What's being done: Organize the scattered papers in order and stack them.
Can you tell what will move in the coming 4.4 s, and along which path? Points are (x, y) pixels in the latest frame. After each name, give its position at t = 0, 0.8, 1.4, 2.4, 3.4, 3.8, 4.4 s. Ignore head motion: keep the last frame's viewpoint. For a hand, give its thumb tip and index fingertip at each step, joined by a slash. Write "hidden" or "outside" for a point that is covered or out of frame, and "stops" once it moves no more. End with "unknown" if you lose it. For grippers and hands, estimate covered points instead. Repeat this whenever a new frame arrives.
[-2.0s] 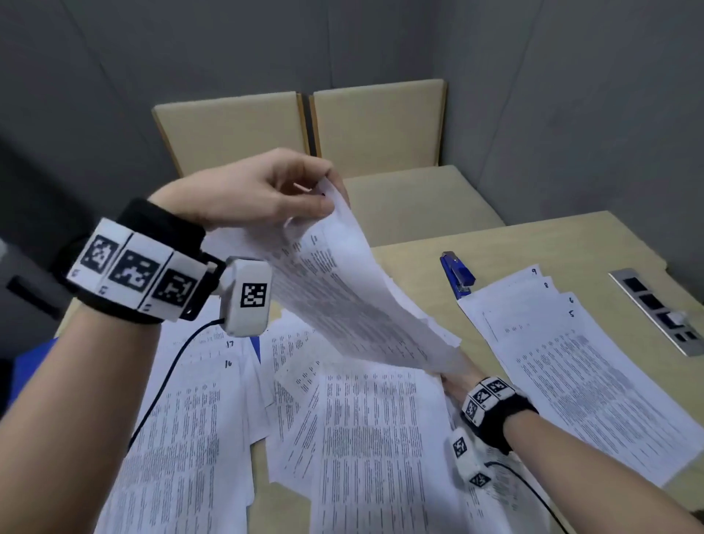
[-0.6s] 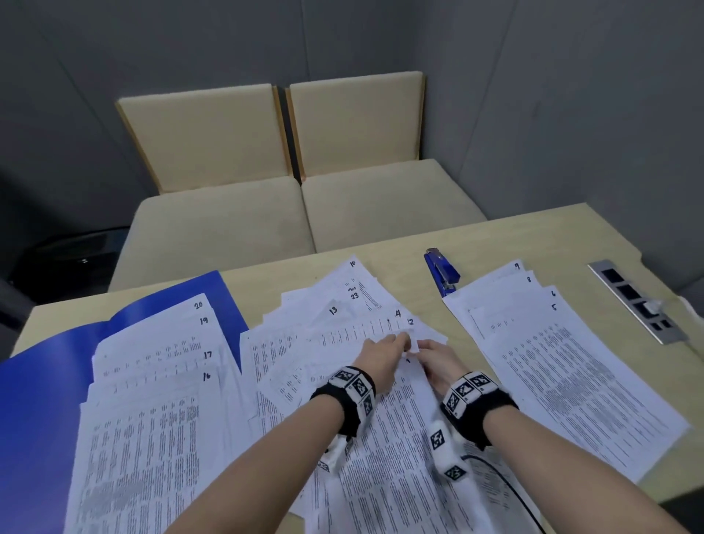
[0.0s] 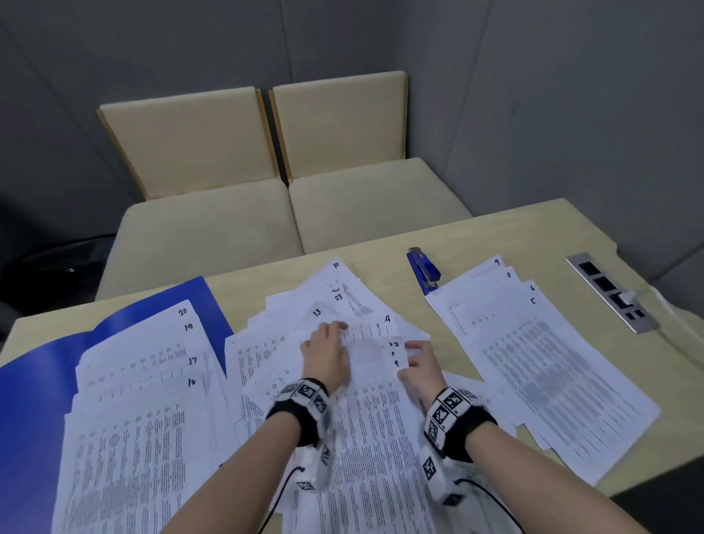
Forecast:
printed sheet numbered 4: (357, 391) (381, 388) (563, 363) (532, 339) stops
bunch of printed sheets numbered 1–3: (368, 440) (410, 449) (605, 433) (578, 413) (589, 410) stops
printed sheet numbered 11: hidden hidden (350, 452) (350, 452) (369, 465) (379, 474) (440, 459)
printed sheet numbered 14: hidden hidden (354, 360) (354, 360) (354, 360) (357, 376) (337, 387)
left hand: (340, 348)/(346, 325) (373, 340)/(369, 328) (496, 370)/(492, 345) (495, 356)/(488, 327) (359, 388)/(351, 382) (345, 383)/(342, 363) (321, 320)/(328, 319)
right hand: (402, 375)/(405, 349) (426, 387)/(417, 363) (627, 362)/(609, 342) (589, 337)/(584, 322) (409, 404)/(417, 397) (434, 425)/(430, 417) (458, 368)/(455, 384)

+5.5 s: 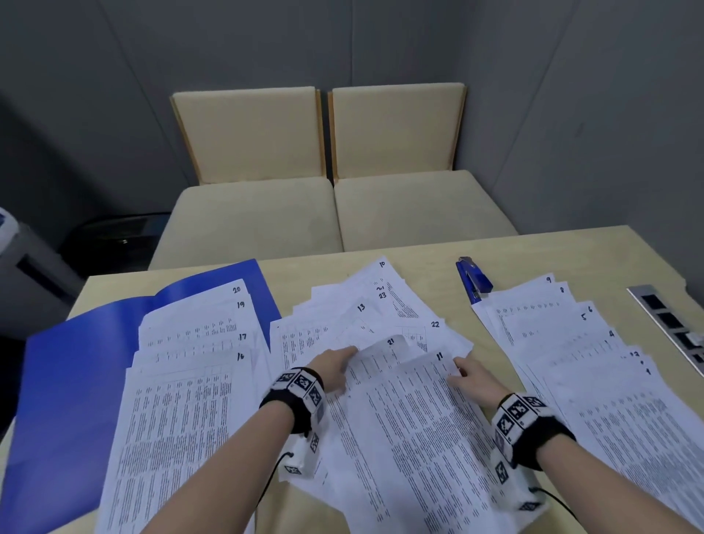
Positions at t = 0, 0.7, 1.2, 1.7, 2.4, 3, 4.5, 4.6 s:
printed sheet numbered 11: (424, 451) (413, 439) (409, 434) (397, 416) (390, 410) (404, 398) stops
printed sheet numbered 21: (368, 380) (370, 368) (368, 352) stops
printed sheet numbered 10: (387, 292) (387, 292) (387, 292) (388, 288) (373, 271) (427, 199) (536, 300) (534, 294)
left hand: (339, 381)/(354, 353) (365, 358)/(360, 368) (342, 334)/(336, 357) (329, 300)/(326, 290) (325, 240)/(319, 246) (364, 178)/(367, 182) (493, 252)/(491, 249) (456, 249)/(457, 249)
right hand: (449, 377)/(458, 381) (427, 380)/(436, 391) (430, 371)/(449, 374) (426, 367)/(437, 370) (424, 365)/(420, 364) (533, 301)/(506, 277) (557, 281)/(544, 263) (540, 285)/(527, 270)

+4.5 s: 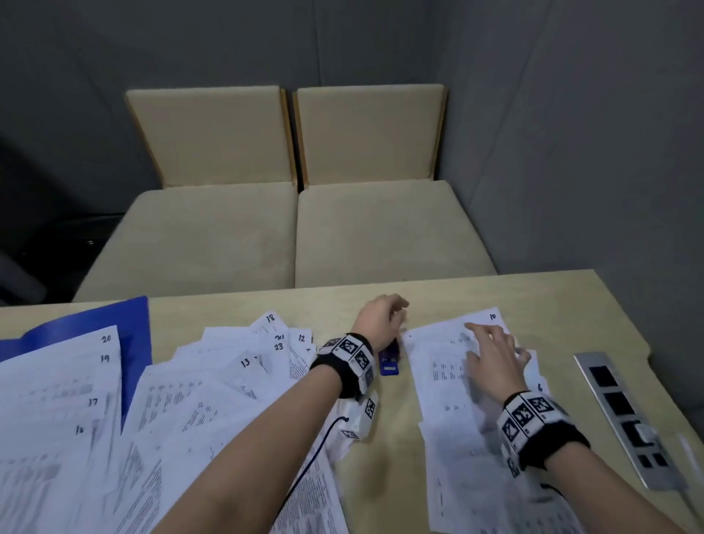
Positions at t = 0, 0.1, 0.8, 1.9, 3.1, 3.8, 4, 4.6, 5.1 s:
printed sheet numbered 11: (269, 484) (269, 484) (260, 515) (229, 472) (194, 507) (200, 500) (207, 484) outside outside
printed sheet numbered 10: (462, 363) (457, 359) (460, 334) stops
printed sheet numbered 12: (299, 347) (299, 347) (299, 347) (299, 347) (277, 291) (244, 393) (228, 387) (90, 443) (4, 517)
printed sheet numbered 13: (220, 391) (220, 391) (220, 396) (177, 413) stops
left hand: (401, 311)/(404, 305) (352, 307)/(358, 305) (191, 408)/(187, 411) (186, 424)/(183, 421) (151, 435)/(153, 431) (171, 421)/(178, 414) (169, 416)/(174, 405) outside outside
right hand: (476, 352)/(466, 325) (450, 358)/(441, 335) (296, 479)/(312, 451) (311, 342)/(312, 338) (382, 251)/(376, 256) (300, 381)/(294, 380) (267, 386)/(278, 383) (156, 483)/(161, 469) (234, 448)/(227, 441)

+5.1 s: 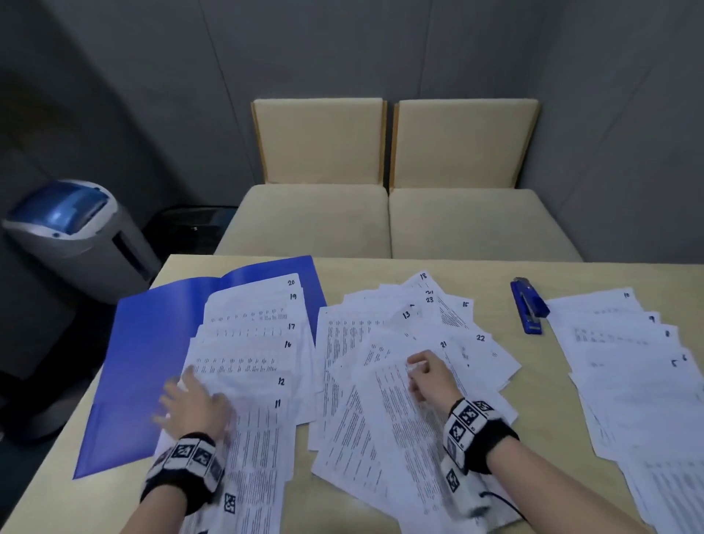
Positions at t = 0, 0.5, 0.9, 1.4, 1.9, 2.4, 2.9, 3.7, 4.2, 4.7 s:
printed sheet numbered 11: (242, 468) (221, 411) stops
printed sheet numbered 12: (248, 396) (238, 378) stops
printed sheet numbered 15: (460, 310) (460, 310) (459, 300) (459, 296) (471, 252) (563, 188) (536, 215) (512, 343) (483, 353) (465, 369)
printed sheet numbered 13: (380, 347) (380, 347) (380, 347) (380, 347) (380, 347) (408, 336) (428, 306) (429, 408) (439, 443) (432, 453)
left hand: (215, 402)/(192, 379) (404, 321)/(398, 297) (390, 326)/(395, 303) (390, 335)/(393, 305) (392, 337)/(390, 317) (397, 329)/(395, 325) (407, 270)/(409, 274) (462, 319)/(447, 323) (452, 381)/(444, 377) (402, 346)/(403, 342)
right hand: (417, 369)/(409, 364) (482, 311)/(483, 303) (467, 301)/(467, 304) (481, 302)/(476, 297) (529, 233)/(523, 229) (662, 180)/(662, 173) (631, 182)/(624, 179) (528, 309)/(539, 295) (475, 382)/(471, 370) (478, 398)/(478, 396)

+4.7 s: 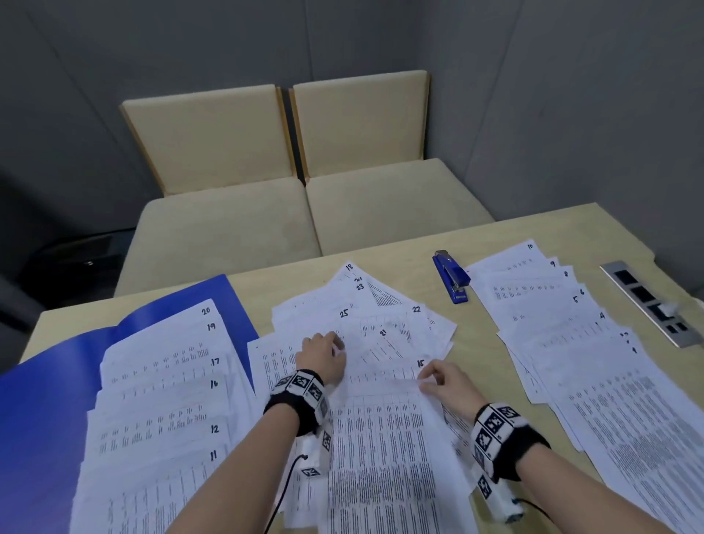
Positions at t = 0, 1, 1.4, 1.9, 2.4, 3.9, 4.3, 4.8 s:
printed sheet numbered 11: (143, 501) (143, 501) (143, 501) (143, 501) (143, 501) (143, 501) (143, 501) outside
printed sheet numbered 14: hidden (300, 352) (301, 272) (331, 407) (385, 396) (356, 398) (331, 400) (315, 403)
printed sheet numbered 12: (148, 451) (148, 451) (148, 451) (148, 451) (148, 451) (148, 451) (160, 468) (158, 471)
printed sheet numbered 15: (385, 372) (385, 372) (385, 372) (385, 372) (385, 372) (352, 394) (311, 404) (300, 404)
printed sheet numbered 13: (385, 462) (385, 472) (383, 486) (390, 487) (397, 493) (372, 492) (356, 499) (341, 501)
left hand: (341, 350)/(341, 345) (283, 305)/(274, 296) (242, 246)/(233, 236) (317, 348)/(308, 335) (355, 399)/(345, 398) (359, 388)/(348, 390) (187, 446)/(191, 410) (167, 473)/(174, 454)
right hand: (422, 383)/(422, 381) (427, 400)/(429, 395) (437, 408)/(433, 402) (445, 405)/(444, 392) (434, 406)/(434, 400) (411, 396)/(416, 372) (394, 399)/(391, 381) (385, 407)/(382, 384)

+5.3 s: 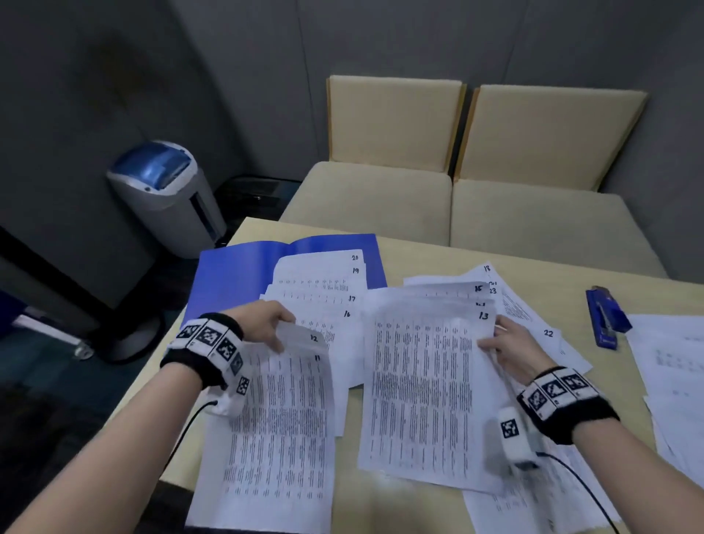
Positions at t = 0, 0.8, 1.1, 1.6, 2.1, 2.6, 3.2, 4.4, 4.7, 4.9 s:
printed sheet numbered 11: (273, 435) (278, 442) (288, 428) (309, 347) stops
printed sheet numbered 14: (429, 308) (331, 335) (331, 336) (332, 329) (334, 322) stops
printed sheet numbered 21: (528, 484) (528, 484) (528, 484) (528, 484) (511, 417) (499, 394) (485, 377) stops
printed sheet numbered 12: (280, 347) (299, 362) (301, 355) (306, 344) (310, 333) stops
printed sheet numbered 15: (429, 295) (329, 324) (328, 324) (331, 318) (334, 312) stops
printed sheet numbered 13: (429, 396) (337, 371) (336, 364) (349, 330) stops
printed sheet numbered 18: (497, 286) (497, 286) (497, 286) (497, 286) (497, 286) (497, 286) (490, 297) (503, 221) (406, 264) (352, 295)
left hand: (282, 351)/(287, 340) (297, 373)/(305, 359) (290, 363)/(297, 356) (353, 312)/(357, 298) (463, 365)/(463, 358) (444, 300)/(443, 276) (429, 315)/(438, 301) (326, 289)/(335, 283) (322, 289)/(327, 291) (320, 291)/(322, 291)
right hand: (481, 347)/(476, 326) (350, 374)/(349, 357) (338, 371)/(343, 362) (426, 367)/(424, 351) (545, 406)/(559, 393) (532, 376)/(540, 379) (526, 328)/(528, 314) (522, 258)/(526, 250) (435, 279)/(435, 274) (385, 317)/(377, 311)

